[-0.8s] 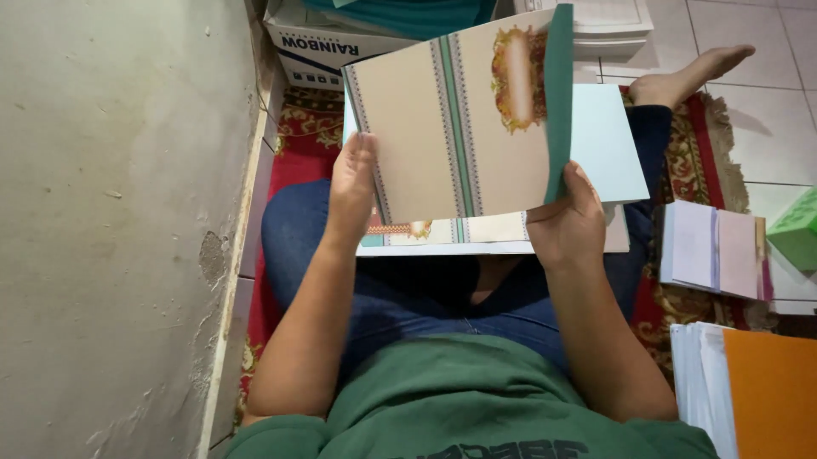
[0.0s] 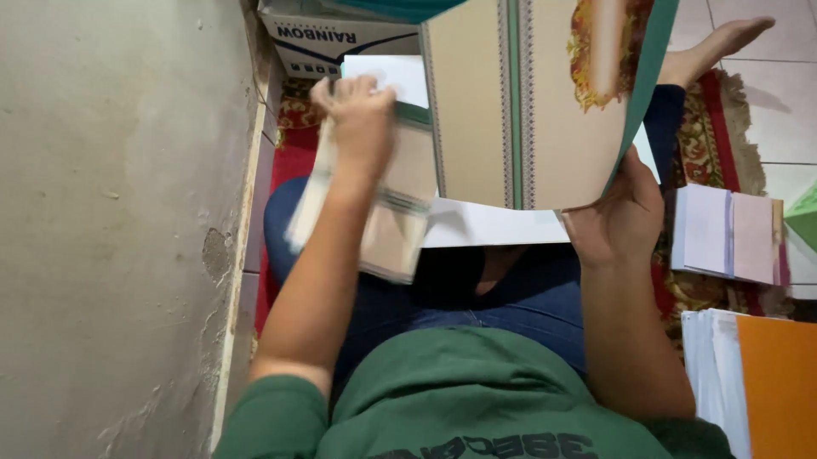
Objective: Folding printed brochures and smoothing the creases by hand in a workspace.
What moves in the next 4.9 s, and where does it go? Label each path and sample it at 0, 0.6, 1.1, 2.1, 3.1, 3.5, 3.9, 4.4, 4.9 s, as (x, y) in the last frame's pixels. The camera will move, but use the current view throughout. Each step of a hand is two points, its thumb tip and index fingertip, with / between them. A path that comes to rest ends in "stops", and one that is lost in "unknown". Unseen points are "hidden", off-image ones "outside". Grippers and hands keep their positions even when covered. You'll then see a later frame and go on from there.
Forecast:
cream and teal brochure with gold ornament: (530, 102) (528, 111) (483, 113) (423, 179) stops
stack of unfolded cream and teal brochures: (380, 194) (388, 165) (380, 188) hidden hidden hidden hidden hidden hidden
left hand: (387, 125)/(386, 101) (456, 196)/(418, 153) (453, 214)/(431, 211) (368, 188)/(327, 156) (386, 189)/(358, 162) (389, 184)/(352, 159) (391, 179)/(355, 154) (408, 187)/(404, 156) (428, 193)/(413, 157)
right hand: (633, 155)/(614, 134) (619, 162)/(598, 136) (562, 164)/(547, 156) (465, 213)/(508, 163) (489, 210)/(493, 192) (487, 213)/(491, 188) (495, 210)/(502, 189) (486, 215)/(497, 195) (440, 182)/(458, 148)

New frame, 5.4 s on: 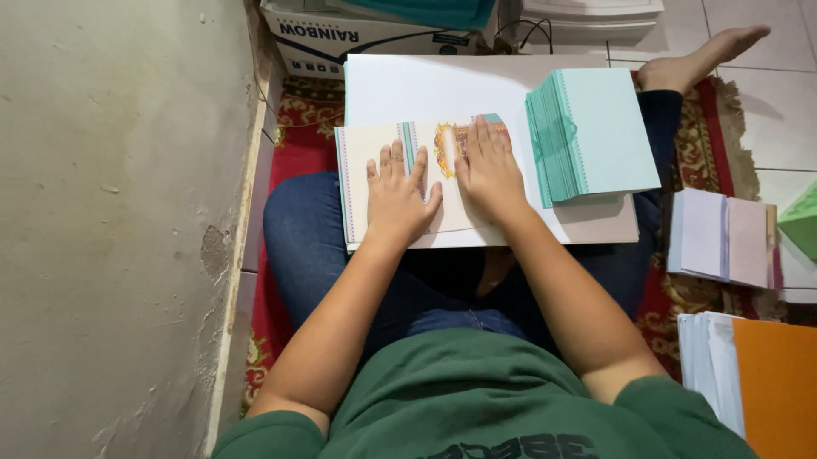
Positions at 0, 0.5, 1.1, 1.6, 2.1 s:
cream and teal brochure with gold ornament: (431, 177) (428, 174) (447, 186) (447, 177) (438, 176)
left hand: (438, 187)/(422, 152) (436, 181)/(421, 150) (441, 156)/(419, 130) (445, 148)/(420, 124) (440, 153)/(416, 120)
right hand: (456, 161)/(471, 128) (452, 161)/(465, 126) (567, 188)/(587, 101) (717, 264)/(703, 107) (448, 154)/(460, 122)

